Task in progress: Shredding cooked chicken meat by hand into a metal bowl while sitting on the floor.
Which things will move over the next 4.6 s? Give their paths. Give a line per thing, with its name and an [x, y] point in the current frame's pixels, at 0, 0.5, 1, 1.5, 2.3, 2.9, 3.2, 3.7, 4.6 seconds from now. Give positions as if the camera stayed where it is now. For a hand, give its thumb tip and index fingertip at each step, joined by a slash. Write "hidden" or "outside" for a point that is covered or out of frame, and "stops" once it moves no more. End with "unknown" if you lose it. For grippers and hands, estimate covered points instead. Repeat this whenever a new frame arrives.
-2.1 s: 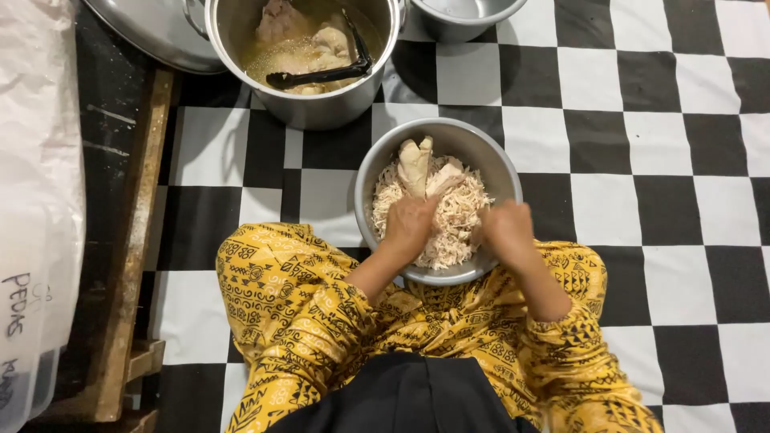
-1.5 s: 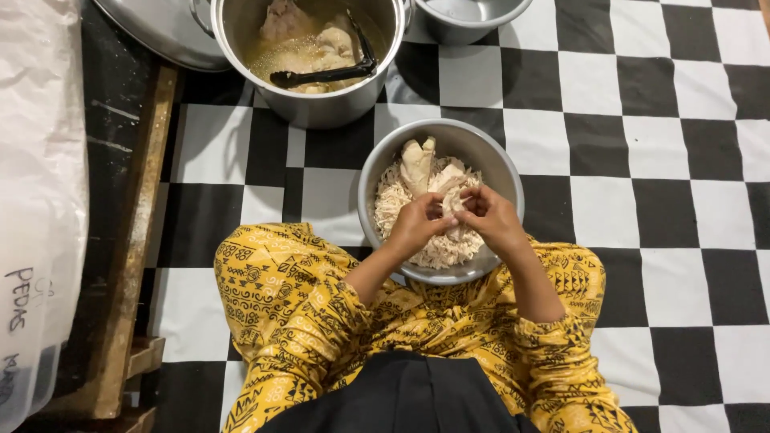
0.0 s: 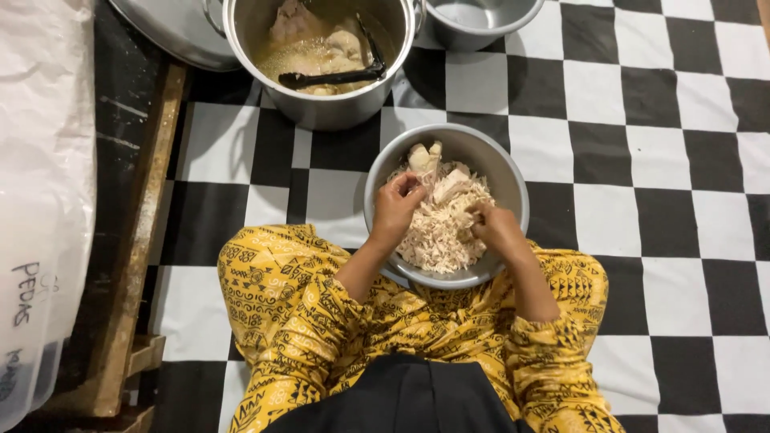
small piece of cooked chicken: [416, 189] [436, 196] [453, 199] [448, 202] [448, 206] [453, 203] [456, 197] [451, 205] [448, 203]
left hand: [425, 194]/[426, 180] [439, 205]/[439, 181] [448, 213]/[450, 185] [447, 211]/[446, 182] [448, 212]/[442, 180] [443, 204]/[446, 193] [448, 207]/[454, 184] [450, 214]/[441, 176] [449, 208]/[440, 170]
right hand: [469, 230]/[466, 215] [441, 228]/[447, 222] [453, 219]/[467, 198] [454, 216]/[456, 207] [454, 218]/[458, 209] [459, 211]/[464, 204] [464, 207]/[468, 191] [453, 213]/[465, 190] [450, 214]/[454, 204]

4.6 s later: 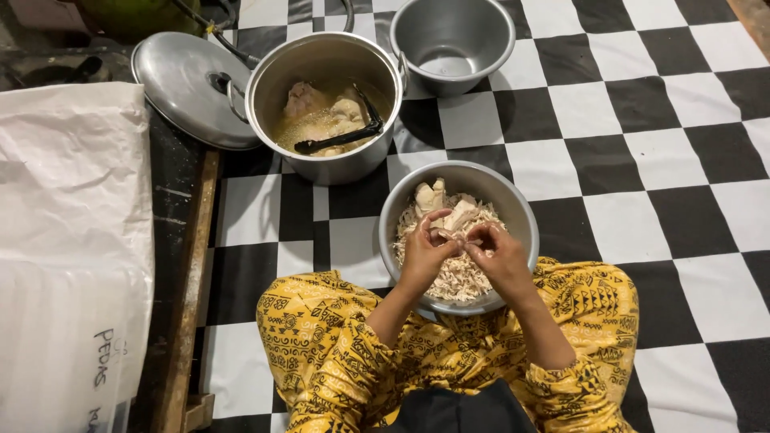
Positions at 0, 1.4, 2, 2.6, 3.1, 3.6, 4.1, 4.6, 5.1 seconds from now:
small piece of cooked chicken: [461, 239] [460, 242] [459, 241] [458, 242] [465, 240] [463, 235] [460, 232] [454, 229] [443, 221]
left hand: [461, 244]/[448, 211] [455, 246]/[440, 210] [453, 245]/[440, 212] [454, 251]/[446, 209] [458, 250]/[444, 207] [459, 246]/[441, 210] [460, 240]/[443, 211] [451, 231]/[441, 208] [442, 224]/[431, 195]
right hand: [465, 249]/[467, 240] [465, 250]/[467, 240] [476, 242]/[469, 233] [459, 250]/[459, 240] [470, 239]/[475, 222] [477, 236]/[474, 220] [470, 236]/[468, 221] [461, 239]/[468, 231] [477, 222]/[475, 214]

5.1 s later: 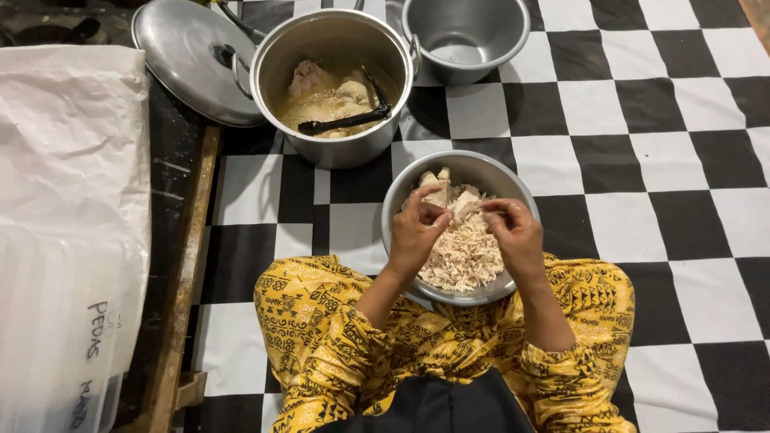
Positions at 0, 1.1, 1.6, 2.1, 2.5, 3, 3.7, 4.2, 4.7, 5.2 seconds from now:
left hand: [450, 217]/[441, 187] [457, 241]/[451, 238] [457, 243]/[456, 234] [464, 235]/[459, 222] [462, 232]/[455, 225] [462, 241]/[456, 215] [456, 232]/[460, 225] [455, 233]/[458, 216] [463, 237]/[464, 213] [461, 231]/[457, 199]
right hand: [485, 217]/[484, 209] [453, 234]/[461, 213] [464, 252]/[461, 207] [464, 239]/[468, 219] [480, 235]/[482, 221] [461, 242]/[472, 223] [470, 235]/[473, 228] [493, 231]/[490, 218] [482, 230]/[482, 216] [486, 226]/[486, 217]

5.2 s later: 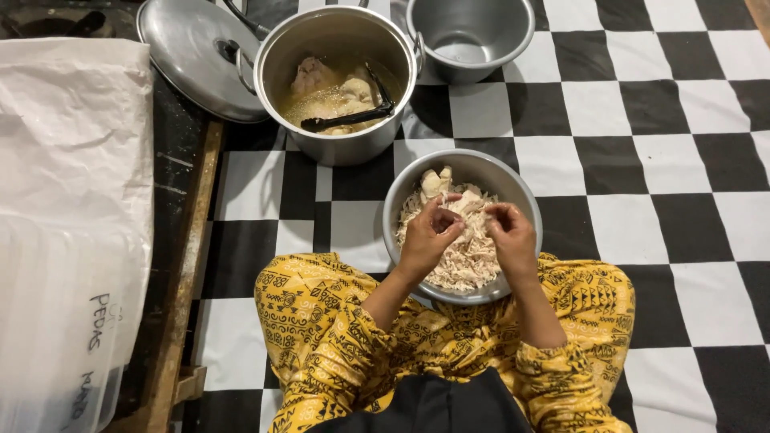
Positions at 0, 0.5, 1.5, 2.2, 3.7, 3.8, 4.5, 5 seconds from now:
small chunk of cooked chicken: [463, 221] [458, 221] [469, 239] [462, 232] [469, 239] [465, 237] [478, 232] [473, 234]
left hand: [462, 227]/[458, 195] [457, 224]/[450, 187] [468, 246]/[464, 240] [461, 236]/[460, 230] [472, 251]/[465, 241] [466, 249]/[462, 240] [464, 239]/[456, 210] [460, 242]/[450, 201]
right hand: [487, 223]/[487, 213] [465, 236]/[468, 224] [476, 248]/[478, 230] [492, 232]/[483, 224] [479, 234]/[481, 227] [474, 237]/[479, 228] [477, 237]/[480, 220] [487, 238]/[479, 230]

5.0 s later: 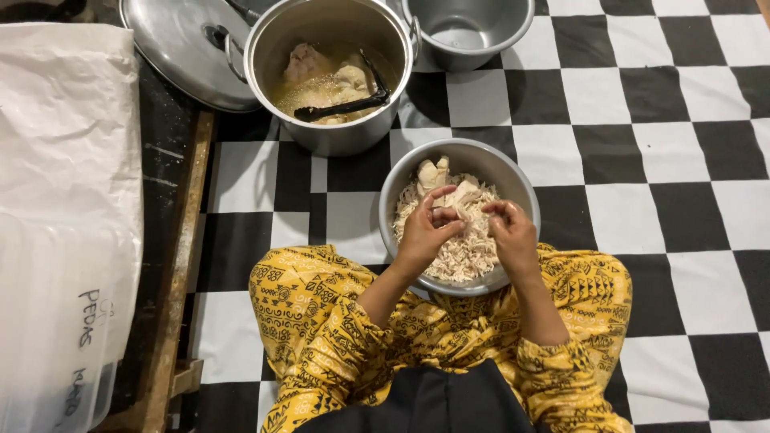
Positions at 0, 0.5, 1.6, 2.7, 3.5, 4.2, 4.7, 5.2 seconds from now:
small chunk of cooked chicken: [476, 220] [470, 224] [451, 208] hidden hidden hidden hidden hidden
left hand: [463, 227]/[454, 186] [464, 229]/[450, 187] [453, 216]/[448, 204] [435, 201]/[433, 193] [460, 219]/[459, 209] [444, 216]/[431, 165] [455, 217]/[433, 163] [458, 215]/[458, 197]
right hand: [490, 224]/[483, 216] [473, 234]/[476, 229] [495, 209]/[501, 206] [485, 226]/[489, 218] [461, 221]/[468, 206] [468, 214]/[464, 205] [491, 208]/[483, 199] [487, 212]/[482, 205]

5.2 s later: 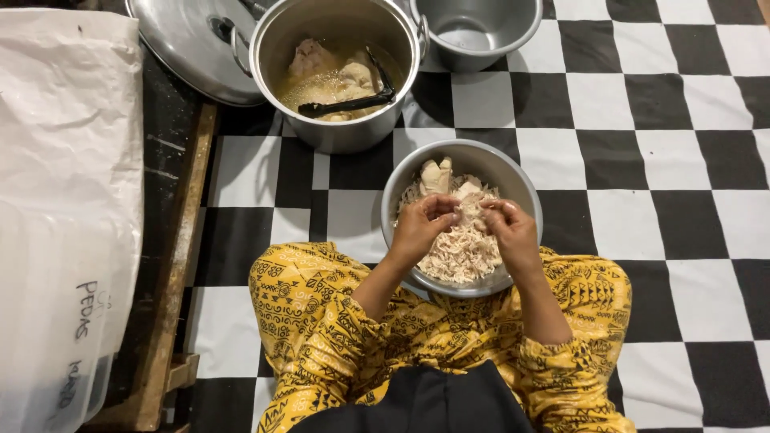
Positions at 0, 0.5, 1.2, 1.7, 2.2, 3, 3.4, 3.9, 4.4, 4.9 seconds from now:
strip of cooked chicken: [467, 213] [466, 214] [474, 218] [470, 224] [476, 227] [477, 223] [475, 220] [473, 219] stops
left hand: [458, 219]/[458, 201] [459, 217]/[452, 186] [467, 224]/[459, 191] [462, 227]/[460, 192] [481, 235]/[471, 228] [472, 228]/[465, 222] [467, 227]/[463, 219] [464, 225]/[459, 186] [463, 224]/[462, 188] [464, 227]/[468, 200]
right hand: [486, 216]/[482, 209] [486, 219]/[478, 210] [478, 223]/[489, 201] [469, 231]/[475, 220] [491, 218]/[483, 208] [493, 228]/[484, 221] [497, 220]/[489, 212] [487, 222]/[481, 217] [468, 232]/[474, 222] [472, 231]/[473, 219]

